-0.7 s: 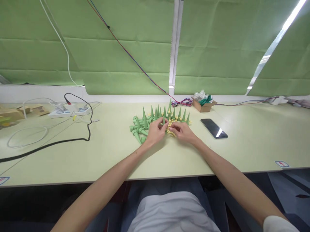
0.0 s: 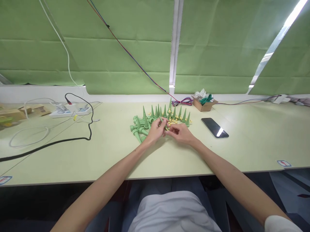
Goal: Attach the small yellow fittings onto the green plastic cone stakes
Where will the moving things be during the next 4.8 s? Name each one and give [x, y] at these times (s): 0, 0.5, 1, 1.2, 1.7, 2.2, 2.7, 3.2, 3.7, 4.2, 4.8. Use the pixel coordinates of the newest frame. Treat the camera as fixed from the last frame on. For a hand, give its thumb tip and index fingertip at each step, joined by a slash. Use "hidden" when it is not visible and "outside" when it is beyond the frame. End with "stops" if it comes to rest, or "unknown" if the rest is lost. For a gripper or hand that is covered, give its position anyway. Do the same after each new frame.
left hand: [168, 119]/[168, 122] [170, 125]/[168, 123] [169, 125]/[169, 124] [170, 126]/[169, 125] [169, 123]/[167, 124] [168, 123]/[167, 124] [170, 124]/[168, 125] [170, 124]/[169, 125] [170, 121]/[164, 130] [172, 123]/[173, 128] [171, 123]/[171, 122]
right hand: [166, 132]/[173, 135] [167, 132]/[172, 135] [167, 132]/[172, 136] [167, 133]/[172, 136] [169, 128]/[173, 134] [170, 126]/[176, 131] [170, 126]/[176, 131] [170, 125]/[176, 132] [171, 122]/[173, 128] [170, 130]/[172, 132] [179, 117]/[179, 119]

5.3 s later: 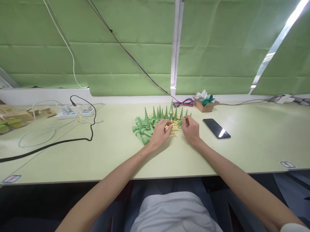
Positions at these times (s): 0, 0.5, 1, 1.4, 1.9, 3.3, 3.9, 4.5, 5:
left hand: [173, 126]/[173, 126] [172, 127]/[173, 127] [172, 127]/[174, 127] [172, 127]/[173, 128] [173, 130]/[175, 131] [174, 141]/[175, 143] [177, 138]/[179, 138] [172, 125]/[171, 123] [169, 124]/[169, 128]
right hand: [184, 118]/[182, 120] [181, 113]/[181, 117] [181, 112]/[181, 115] [182, 113]/[182, 115] [173, 117]/[171, 116] [166, 125]/[165, 126] [167, 121]/[165, 119] [172, 126]/[172, 128] [170, 129]/[170, 129]

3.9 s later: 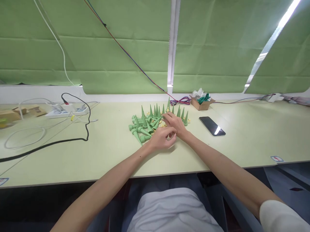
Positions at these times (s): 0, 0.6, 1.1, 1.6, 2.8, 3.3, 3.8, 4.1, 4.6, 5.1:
green plastic cone: hidden [168, 131] [166, 132] [165, 131] [166, 124] [166, 124] stops
left hand: [174, 136]/[176, 136] [169, 123]/[168, 121] [166, 122]/[166, 126] [166, 123]/[166, 126] [169, 128]/[165, 130] [168, 127]/[166, 130] [169, 126]/[166, 130] [168, 127]/[169, 128] [168, 124]/[167, 126] [165, 124]/[166, 124]
right hand: [164, 119]/[162, 117] [169, 124]/[169, 126] [167, 128]/[167, 127] [171, 130]/[173, 132] [171, 132]/[174, 132] [172, 131]/[173, 132] [171, 130]/[172, 132] [171, 129]/[172, 131] [171, 124]/[173, 126] [169, 124]/[171, 126]

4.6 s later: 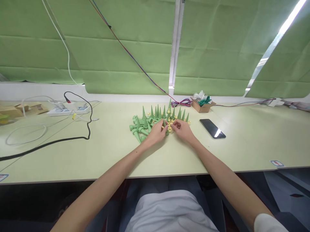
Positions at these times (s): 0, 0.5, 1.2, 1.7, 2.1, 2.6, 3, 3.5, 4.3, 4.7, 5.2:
green plastic cone: [166, 126] [166, 128] [166, 128] [167, 127] [169, 128] [170, 129] [170, 126] [172, 127] [171, 125] [172, 122] [172, 122]
left hand: [168, 126]/[168, 127] [166, 125]/[167, 126] [166, 125]/[167, 126] [169, 126]/[170, 127] [171, 128]/[172, 130] [168, 134]/[175, 130] [166, 129]/[173, 124] [171, 122]/[168, 129] [171, 126]/[170, 126] [171, 126]/[170, 121] [168, 121]/[167, 126]
right hand: [171, 125]/[173, 128] [170, 125]/[171, 127] [169, 126]/[171, 129] [169, 126]/[173, 131] [169, 125]/[173, 130] [170, 127]/[174, 130] [171, 123]/[174, 127] [173, 120]/[175, 125] [172, 121]/[178, 126] [173, 119]/[177, 124] [174, 119]/[175, 122]

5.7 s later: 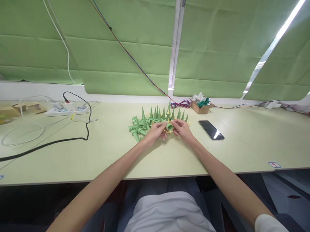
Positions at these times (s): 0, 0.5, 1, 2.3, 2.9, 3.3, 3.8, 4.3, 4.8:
left hand: [169, 122]/[168, 129] [170, 127]/[167, 131] [169, 129]/[171, 127] [168, 119]/[168, 131] [173, 126]/[168, 131] [171, 129]/[169, 127] [170, 126]/[166, 128] [168, 118]/[169, 131] [171, 122]/[167, 130]
right hand: [172, 121]/[172, 125] [170, 123]/[173, 127] [170, 123]/[174, 129] [173, 119]/[175, 126] [173, 120]/[176, 128] [172, 121]/[178, 128] [173, 119]/[176, 127] [173, 121]/[174, 127] [172, 121]/[173, 126]

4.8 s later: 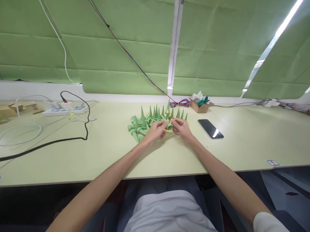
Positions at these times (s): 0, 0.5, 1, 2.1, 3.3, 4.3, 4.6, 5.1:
left hand: [170, 121]/[166, 129] [173, 124]/[167, 129] [172, 125]/[167, 129] [170, 128]/[169, 130] [168, 119]/[166, 125] [170, 127]/[170, 122] [170, 129]/[171, 122] [170, 127]/[168, 121]
right hand: [172, 120]/[172, 125] [171, 120]/[173, 125] [171, 120]/[174, 123] [170, 121]/[177, 126] [173, 117]/[177, 125] [170, 119]/[177, 129] stops

